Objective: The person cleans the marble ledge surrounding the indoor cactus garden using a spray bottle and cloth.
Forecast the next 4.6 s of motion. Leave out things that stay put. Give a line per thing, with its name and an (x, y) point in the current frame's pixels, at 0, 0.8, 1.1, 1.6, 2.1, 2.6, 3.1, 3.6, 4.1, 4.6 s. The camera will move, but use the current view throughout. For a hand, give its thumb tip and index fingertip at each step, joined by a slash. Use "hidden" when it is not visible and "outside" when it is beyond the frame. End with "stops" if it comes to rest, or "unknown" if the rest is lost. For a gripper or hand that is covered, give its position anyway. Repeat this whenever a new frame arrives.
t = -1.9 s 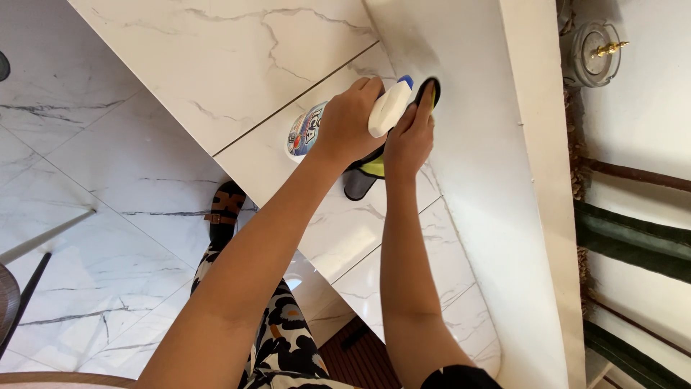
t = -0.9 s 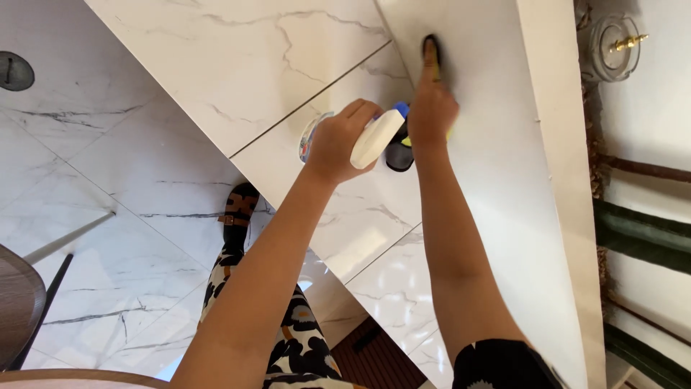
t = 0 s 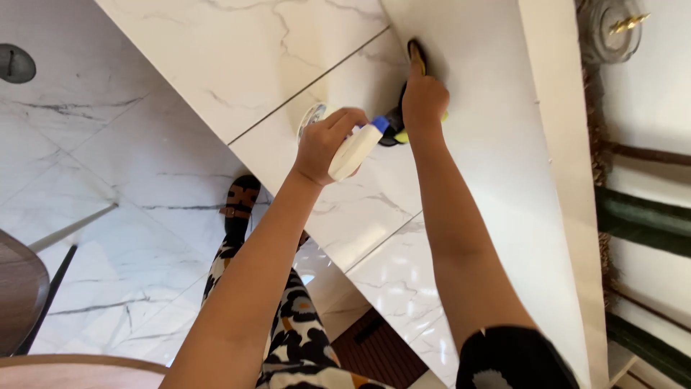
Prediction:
white spray bottle with blue nozzle: (345, 143) (347, 149) (342, 149) (347, 147) (343, 141) (338, 139) (345, 135) (353, 150) (362, 148) (376, 106)
yellow and grey cleaning cloth: (411, 99) (409, 85) (404, 94) (408, 66) (413, 26) (408, 10) (419, 36) (416, 193) (429, 232) (398, 162)
left hand: (361, 139)/(362, 128) (366, 147)/(364, 133) (360, 142)/(359, 131) (366, 144)/(365, 127) (359, 138)/(359, 123) (357, 136)/(356, 123) (366, 138)/(369, 122) (370, 147)/(371, 129) (371, 140)/(375, 125) (393, 105)/(401, 82)
right hand: (436, 73)/(433, 32) (437, 57)/outside (439, 76)/(439, 20) (441, 19)/outside outside (426, 23)/outside (419, 5)/outside (442, 144)/(462, 116) (447, 203)/(469, 178) (427, 131)/(446, 108)

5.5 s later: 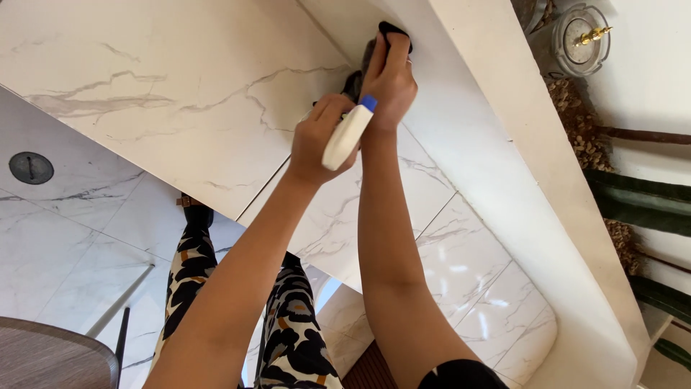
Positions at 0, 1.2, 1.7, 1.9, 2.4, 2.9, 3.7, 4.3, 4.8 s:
white spray bottle with blue nozzle: (343, 134) (336, 151) (333, 151) (332, 152) (334, 156) (330, 139) (278, 108) (276, 116) (211, 266)
yellow and grey cleaning cloth: (370, 63) (366, 73) (370, 70) (387, 117) (392, 132) (365, 173) (373, 60) (362, 120) (404, 209)
left hand: (356, 127)/(351, 109) (355, 147)/(351, 131) (354, 145)/(350, 131) (352, 146)/(348, 131) (351, 145)/(350, 134) (352, 137)/(342, 116) (302, 92)/(288, 81) (302, 105)/(288, 82) (234, 264)/(246, 236)
right hand: (381, 39)/(386, 40) (382, 52)/(392, 47) (381, 50)/(388, 55) (404, 101)/(408, 105) (403, 108)/(413, 109) (376, 134)/(381, 123) (354, 43)/(356, 21) (367, 98)/(379, 53) (446, 242)/(435, 221)

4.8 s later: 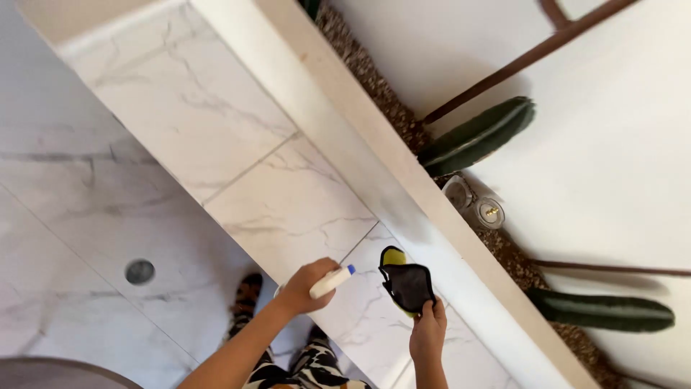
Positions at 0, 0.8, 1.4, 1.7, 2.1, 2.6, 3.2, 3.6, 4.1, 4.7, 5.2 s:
white spray bottle with blue nozzle: (324, 284) (391, 258) (422, 247) (404, 232) (398, 218) (396, 224) (401, 233) (418, 248) (438, 273) stops
yellow and grey cleaning cloth: (406, 282) (419, 333) (494, 353) (508, 348) (479, 311) (424, 215) (486, 282) (438, 231) (523, 334) (457, 273) (543, 356)
left hand: (333, 284)/(340, 271) (398, 262)/(405, 252) (433, 244)/(432, 239) (417, 226)/(414, 223) (411, 214)/(411, 207) (405, 225)/(410, 219) (410, 232)/(415, 227) (424, 250)/(429, 245) (444, 275)/(448, 271) (440, 276)/(444, 272) (444, 272)/(449, 269)
right hand: (430, 300)/(424, 290) (450, 348)/(438, 335) (530, 383)/(514, 361) (544, 369)/(529, 344) (525, 327)/(508, 318) (395, 193)/(403, 188) (478, 263)/(483, 264) (423, 205)/(430, 196) (528, 315)/(535, 319) (455, 269)/(466, 261) (539, 334)/(544, 336)

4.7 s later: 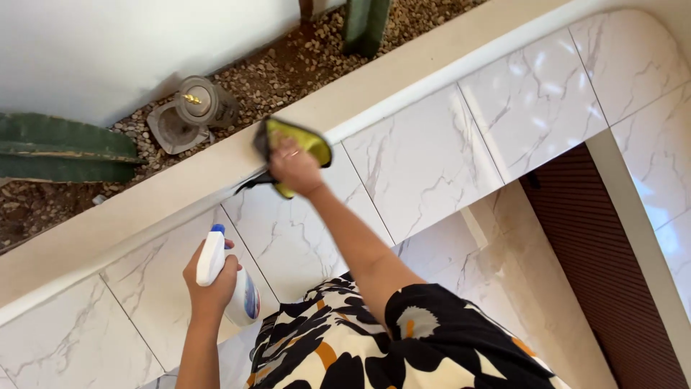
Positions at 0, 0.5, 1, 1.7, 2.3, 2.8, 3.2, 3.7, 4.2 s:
white spray bottle with blue nozzle: (223, 272) (223, 274) (168, 324) outside (84, 308) (103, 287) (89, 294) (61, 329) (48, 370)
yellow and grey cleaning cloth: (290, 152) (424, 74) (279, 141) (217, 173) (210, 175) (202, 176) (206, 179) (180, 198) (90, 235)
left hand: (231, 258)/(231, 247) (225, 257)/(227, 243) (173, 309)/(170, 300) outside (85, 294)/(84, 292) (109, 274)/(106, 271) (95, 281)/(91, 275) (68, 315)/(65, 306) (55, 356)/(51, 346)
right hand: (282, 158)/(281, 133) (395, 69)/(405, 54) (229, 165)/(233, 145) (174, 182)/(185, 162) (171, 193)/(181, 173) (162, 196)/(170, 178) (165, 204)/(179, 190) (145, 211)/(152, 187) (55, 263)/(46, 242)

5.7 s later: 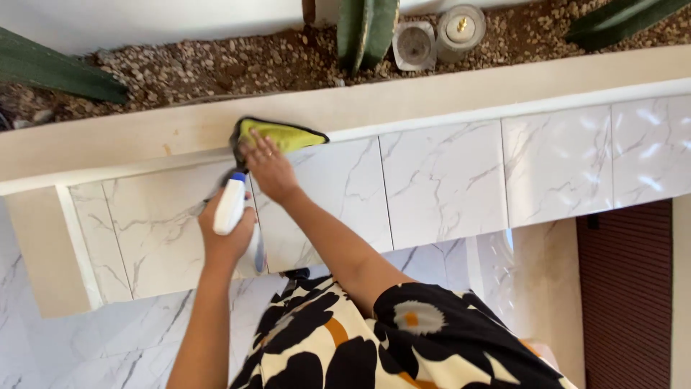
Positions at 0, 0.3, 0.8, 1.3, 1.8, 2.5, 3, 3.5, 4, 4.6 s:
white spray bottle with blue nozzle: (236, 218) (232, 223) (231, 238) (251, 195) (227, 195) (123, 267) (100, 267) (137, 230) (147, 223) (160, 226)
yellow and grey cleaning cloth: (269, 140) (386, 128) (284, 123) (392, 103) (390, 100) (228, 133) (219, 132) (349, 126) (241, 127) (237, 123)
left hand: (246, 209)/(245, 195) (241, 213)/(241, 200) (237, 226)/(236, 214) (257, 179)/(254, 176) (228, 176)/(227, 174) (132, 255)/(131, 244) (108, 257)/(109, 246) (146, 220)/(148, 208) (157, 212)/(159, 200) (170, 219)/(173, 206)
right hand: (258, 163)/(246, 144) (379, 131)/(388, 124) (227, 127)/(225, 105) (361, 103)/(369, 90) (354, 104)/(364, 89) (213, 144)/(213, 127) (182, 152)/(181, 137) (299, 136)/(315, 130) (212, 125)/(218, 104) (192, 133)/(198, 115)

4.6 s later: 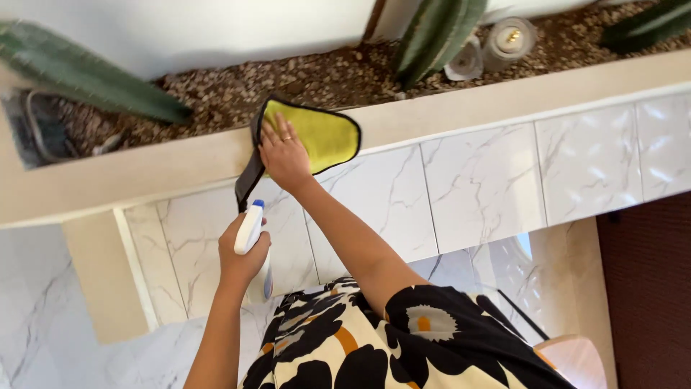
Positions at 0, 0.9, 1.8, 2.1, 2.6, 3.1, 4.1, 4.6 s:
white spray bottle with blue nozzle: (254, 242) (284, 234) (267, 242) (206, 269) (117, 324) (185, 237) (138, 267) (122, 280)
yellow and grey cleaning cloth: (306, 138) (372, 134) (414, 125) (305, 144) (236, 161) (340, 147) (260, 153) (227, 152)
left hand: (262, 234)/(262, 222) (295, 224)/(299, 213) (276, 229)/(280, 216) (218, 258)/(221, 244) (131, 314)/(129, 300) (193, 225)/(190, 223) (149, 258)/(149, 243) (133, 273)/(133, 260)
right hand: (266, 150)/(269, 133) (343, 151)/(346, 133) (373, 122)/(386, 101) (258, 146)/(261, 120) (216, 156)/(207, 128) (317, 139)/(328, 122) (245, 152)/(246, 132) (200, 175)/(206, 164)

